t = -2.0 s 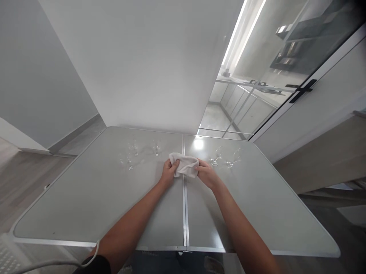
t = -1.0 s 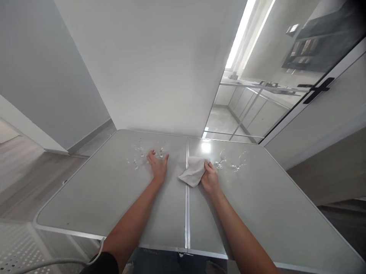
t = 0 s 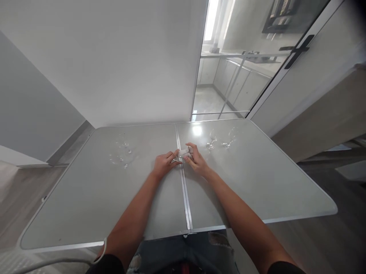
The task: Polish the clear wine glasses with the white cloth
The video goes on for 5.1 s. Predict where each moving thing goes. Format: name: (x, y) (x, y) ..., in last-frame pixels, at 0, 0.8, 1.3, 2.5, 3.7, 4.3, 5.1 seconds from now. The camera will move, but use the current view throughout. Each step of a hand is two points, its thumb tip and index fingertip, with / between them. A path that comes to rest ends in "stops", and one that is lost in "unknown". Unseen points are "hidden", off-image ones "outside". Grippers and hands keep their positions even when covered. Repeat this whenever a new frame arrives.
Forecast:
left hand: (180, 162)/(178, 151) (182, 163)/(179, 150) (182, 162)/(179, 151) (182, 163)/(179, 151) (179, 161)/(174, 165) stops
right hand: (185, 157)/(185, 144) (185, 153)/(182, 145) (185, 155)/(181, 145) (187, 151)/(182, 148) (196, 145)/(197, 139) (195, 144)/(186, 143) (195, 145)/(182, 148)

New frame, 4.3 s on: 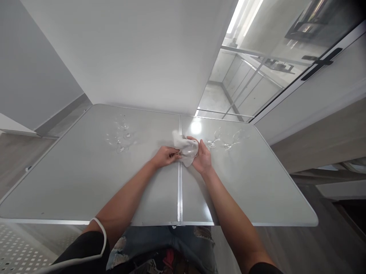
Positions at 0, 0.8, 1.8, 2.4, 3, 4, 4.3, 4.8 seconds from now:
white cloth: (186, 148) (185, 148) (188, 151) (179, 153) (179, 153) (175, 157) (177, 164) (177, 163)
clear wine glass: (185, 151) (185, 152) (186, 153) (179, 145) (177, 144) (172, 142) stops
left hand: (181, 156)/(175, 159) (181, 157)/(175, 158) (181, 156)/(178, 156) (179, 150)/(171, 157) (177, 151)/(177, 155) (172, 144)/(172, 134) stops
right hand: (201, 139)/(191, 137) (200, 140)/(186, 141) (200, 141)/(188, 140) (179, 151)/(180, 137) (180, 152)/(180, 141) (176, 153)/(175, 151) (178, 151)/(174, 155) (177, 152)/(174, 154)

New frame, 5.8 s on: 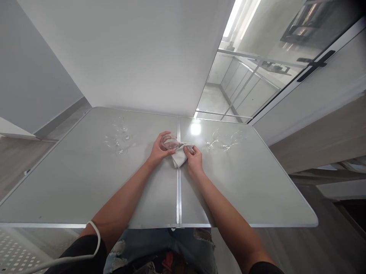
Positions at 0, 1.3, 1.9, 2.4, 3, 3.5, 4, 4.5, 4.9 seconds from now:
white cloth: (180, 157) (177, 162) (176, 162) (179, 163) (183, 166) (183, 172) (209, 171) (215, 175) (214, 178)
clear wine glass: (171, 143) (170, 149) (170, 149) (171, 150) (168, 143) (172, 148) (209, 148) (214, 150) (214, 154)
left hand: (175, 151)/(171, 136) (178, 151)/(174, 149) (178, 151)/(174, 149) (179, 153)/(176, 151) (176, 148)/(173, 145) (180, 154)/(179, 151) (176, 148)/(178, 146) (175, 147)/(178, 150) (176, 148)/(178, 150)
right hand: (184, 147)/(184, 146) (179, 150)/(179, 146) (180, 151)/(179, 146) (180, 151)/(179, 152) (188, 149)/(184, 151) (178, 155)/(176, 155) (206, 152)/(204, 155) (214, 156)/(213, 159) (213, 160)/(217, 159)

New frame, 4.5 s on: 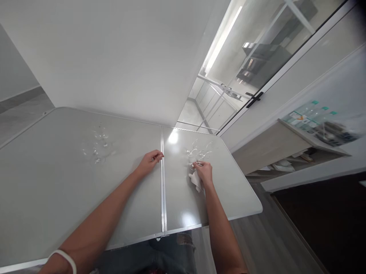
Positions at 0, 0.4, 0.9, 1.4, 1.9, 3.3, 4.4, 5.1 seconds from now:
white cloth: (196, 180) (195, 183) (127, 196) (117, 175) (156, 173) (162, 153) (155, 155) (160, 152)
clear wine glass: (91, 153) (91, 153) (91, 153) (104, 150) (150, 148) (153, 151) (151, 152) (153, 149)
left hand: (162, 156)/(164, 158) (162, 156)/(163, 158) (156, 152)/(159, 155) unknown
right hand: (195, 163)/(194, 166) (194, 167)/(197, 166) (117, 173)/(116, 164) (110, 149)/(114, 153) (158, 152)/(156, 154) (161, 159)/(163, 149) (156, 160)/(158, 146) (162, 155)/(164, 145)

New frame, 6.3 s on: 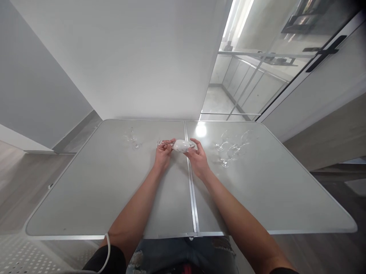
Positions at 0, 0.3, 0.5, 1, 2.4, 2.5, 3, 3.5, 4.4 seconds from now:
white cloth: (183, 146) (179, 149) (181, 150) (191, 138) (185, 142) (189, 140) (193, 142) (189, 139) (183, 141)
clear wine glass: (176, 145) (175, 147) (176, 147) (178, 148) (183, 148) (185, 146) (188, 148) (189, 149) (186, 143)
left hand: (172, 145)/(171, 144) (170, 141)/(176, 142) (171, 142)/(174, 143) (177, 146)/(177, 146) (185, 156)/(187, 150) (186, 154)/(185, 149) (185, 153)/(189, 152) (187, 155)/(188, 154) (184, 155)/(180, 156)
right hand: (191, 147)/(192, 140) (183, 156)/(183, 147) (185, 154)/(184, 147) (195, 153)/(192, 151) (192, 152)/(186, 150) (195, 150)/(193, 147) (200, 145)/(200, 139) (193, 153)/(184, 150) (182, 156)/(172, 150)

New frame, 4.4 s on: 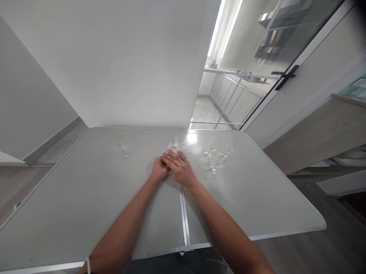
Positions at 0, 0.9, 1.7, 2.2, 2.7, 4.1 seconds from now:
white cloth: (173, 150) (167, 152) (172, 172) (174, 175) (240, 180) (256, 221)
clear wine glass: (177, 152) (170, 153) (171, 157) (178, 162) (265, 167) (235, 165)
left hand: (175, 164)/(171, 165) (170, 159)/(168, 160) (172, 160)/(173, 158) (172, 163)/(168, 166) (173, 157)/(177, 159) (121, 148)/(99, 147)
right hand: (173, 165)/(162, 159) (167, 167)/(159, 159) (172, 161)/(170, 155) (171, 166)/(169, 165) (242, 166)/(239, 163) (261, 202)/(252, 204)

